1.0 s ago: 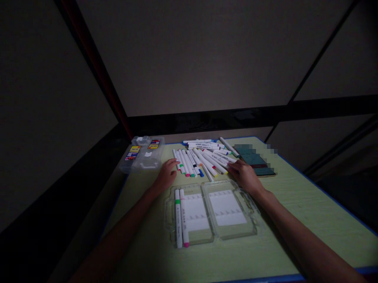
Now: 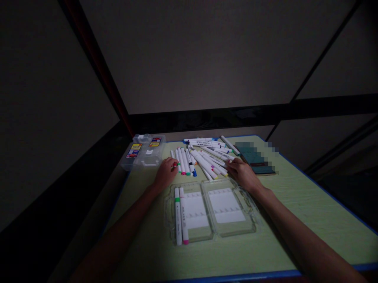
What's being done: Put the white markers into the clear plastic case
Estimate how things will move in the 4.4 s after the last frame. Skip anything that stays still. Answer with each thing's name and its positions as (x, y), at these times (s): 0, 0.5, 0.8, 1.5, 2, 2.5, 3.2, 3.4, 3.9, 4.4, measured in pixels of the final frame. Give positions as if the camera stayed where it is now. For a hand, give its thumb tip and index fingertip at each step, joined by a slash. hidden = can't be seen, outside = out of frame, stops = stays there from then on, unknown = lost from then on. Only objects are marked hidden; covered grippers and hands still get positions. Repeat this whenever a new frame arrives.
white marker with red band: (174, 160) (173, 160) (176, 163) (178, 165) (179, 164) (178, 165) (172, 167) (174, 170) (175, 172) (171, 172)
left hand: (175, 167)/(179, 165) (175, 168)/(179, 165) (179, 169)/(183, 167) (179, 171)/(185, 171) (178, 172)/(185, 171) (178, 172)/(185, 171) (176, 174)/(182, 172) (171, 171)/(179, 168) (172, 174)/(177, 175) (172, 175)/(176, 177)
right hand: (227, 167)/(224, 168) (226, 168)/(222, 167) (227, 167)/(223, 164) (213, 185)/(207, 180) (214, 181)/(208, 174) (187, 166)/(185, 160) (188, 169)/(184, 160) (202, 171)/(196, 162) (221, 178)/(213, 172) (221, 171)/(214, 168)

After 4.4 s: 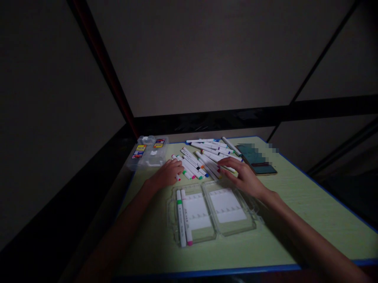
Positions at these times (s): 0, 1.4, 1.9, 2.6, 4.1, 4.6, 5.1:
white marker with red band: (175, 171) (197, 168) (201, 166) (200, 167) (198, 166) (195, 173) (196, 176)
left hand: (175, 175)/(179, 177) (193, 158)/(190, 162) (190, 157)/(188, 157) (190, 158)/(186, 156) (188, 158)/(182, 155) (187, 158)/(185, 158) (187, 159)/(185, 156)
right hand: (223, 171)/(216, 168) (213, 177)/(214, 176) (214, 176)/(217, 175) (213, 175)/(217, 178) (215, 177)/(212, 176) (212, 196)/(205, 195) (209, 199)/(203, 192)

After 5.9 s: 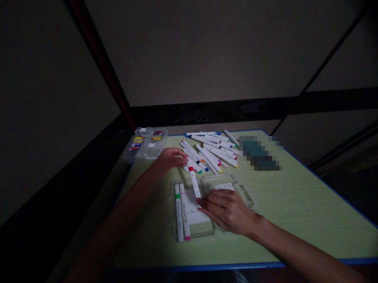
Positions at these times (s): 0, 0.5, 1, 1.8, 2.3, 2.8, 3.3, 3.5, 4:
white marker with red band: (194, 182) (189, 199) (189, 204) (190, 205) (190, 208) stops
left hand: (190, 161)/(188, 159) (186, 177)/(185, 177) (184, 182)/(184, 182) (185, 183)/(184, 182) (189, 181)/(185, 180) (189, 185)/(187, 183) (188, 187)/(187, 183) (188, 189)/(186, 183) (186, 184)/(186, 184)
right hand: (202, 207)/(201, 207) (195, 233)/(194, 230) (193, 236)/(193, 233) (196, 235)/(193, 237) (207, 207)/(195, 196) (206, 218)/(191, 200) (206, 217)/(191, 207) stops

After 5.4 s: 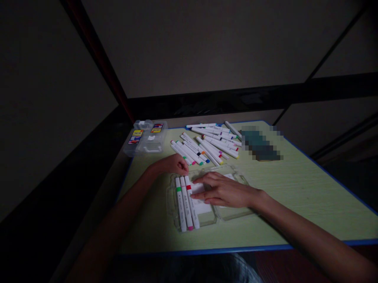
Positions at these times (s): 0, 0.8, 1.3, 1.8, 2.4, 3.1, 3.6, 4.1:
left hand: (187, 176)/(187, 175) (185, 178)/(187, 175) (188, 184)/(190, 173) (189, 185)/(188, 173) (190, 183)/(189, 173) (182, 159)/(186, 159) (178, 160)/(186, 160) (178, 160)/(182, 163)
right hand: (206, 205)/(192, 198) (206, 204)/(192, 197) (209, 198)/(196, 190) (208, 198)/(194, 192) (208, 197)/(194, 191) (206, 195)/(195, 187) stops

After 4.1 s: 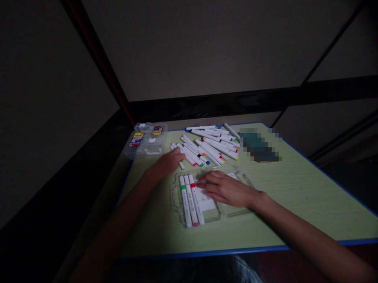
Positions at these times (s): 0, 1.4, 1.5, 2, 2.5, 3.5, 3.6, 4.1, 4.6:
white marker with green band: (178, 158) (201, 160) (202, 162) (208, 162) (208, 162) stops
left hand: (178, 161)/(182, 164) (203, 160)/(200, 154) (204, 160)/(200, 152) (206, 154)/(206, 151) (213, 167)/(212, 163) (199, 146)/(202, 148) (196, 144)/(200, 148) (200, 151)/(203, 145) (199, 151)/(202, 146)
right hand: (207, 195)/(197, 188) (211, 175)/(206, 165) (209, 177)/(203, 166) (211, 183)/(205, 181) (210, 184)/(215, 180) (208, 176)/(209, 177) stops

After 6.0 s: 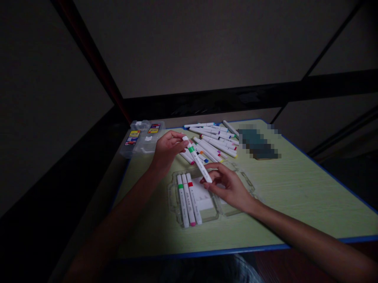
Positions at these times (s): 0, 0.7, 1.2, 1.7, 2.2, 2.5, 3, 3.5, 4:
white marker with green band: (197, 160) (197, 161) (198, 164) (199, 165) (199, 181) (198, 188) (198, 195) stops
left hand: (190, 142)/(184, 139) (192, 144)/(184, 140) (195, 146)/(186, 143) (198, 147)/(188, 139) (196, 157)/(189, 155) (195, 164)/(191, 162) (194, 171)/(192, 170) (194, 172)/(195, 174) (194, 173)/(195, 175)
right hand: (204, 185)/(203, 171) (203, 184)/(205, 184) (201, 189)/(206, 188) (200, 189)/(205, 185) (203, 214)/(197, 199) (204, 222)/(196, 208) (203, 228)/(198, 213) (204, 229)/(200, 213) (206, 223)/(200, 213)

